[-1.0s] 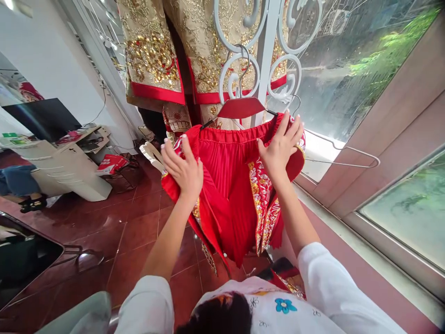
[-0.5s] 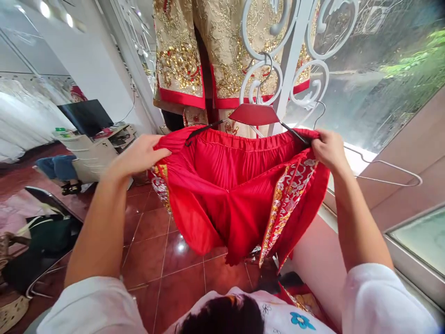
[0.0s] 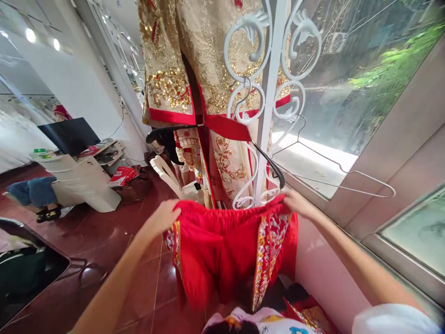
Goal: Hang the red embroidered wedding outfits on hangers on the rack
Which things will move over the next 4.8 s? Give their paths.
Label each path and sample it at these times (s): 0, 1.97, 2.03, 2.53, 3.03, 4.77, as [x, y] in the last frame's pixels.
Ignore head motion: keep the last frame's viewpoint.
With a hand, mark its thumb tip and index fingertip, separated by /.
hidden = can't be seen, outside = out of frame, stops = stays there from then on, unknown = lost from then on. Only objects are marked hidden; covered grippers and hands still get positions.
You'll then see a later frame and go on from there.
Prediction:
red embroidered skirt: [231, 246] hidden [235, 216] [230, 222] [222, 239] hidden
red and black hanger: [227, 127] hidden [252, 128] [245, 127] [236, 128] [241, 130]

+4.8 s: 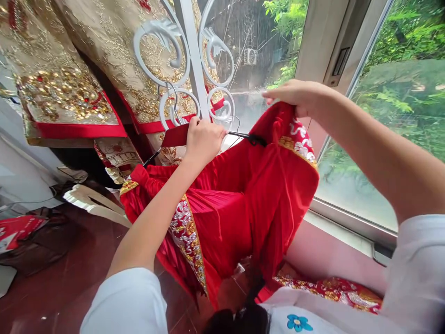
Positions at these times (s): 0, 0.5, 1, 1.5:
red embroidered skirt: hidden [200, 213] [198, 215] [195, 221]
red and black hanger: [179, 135] [170, 135] [170, 138] [166, 140]
left hand: [226, 130]/[221, 139] [218, 140]/[220, 136] [217, 144]/[218, 144] [99, 192]/[80, 171]

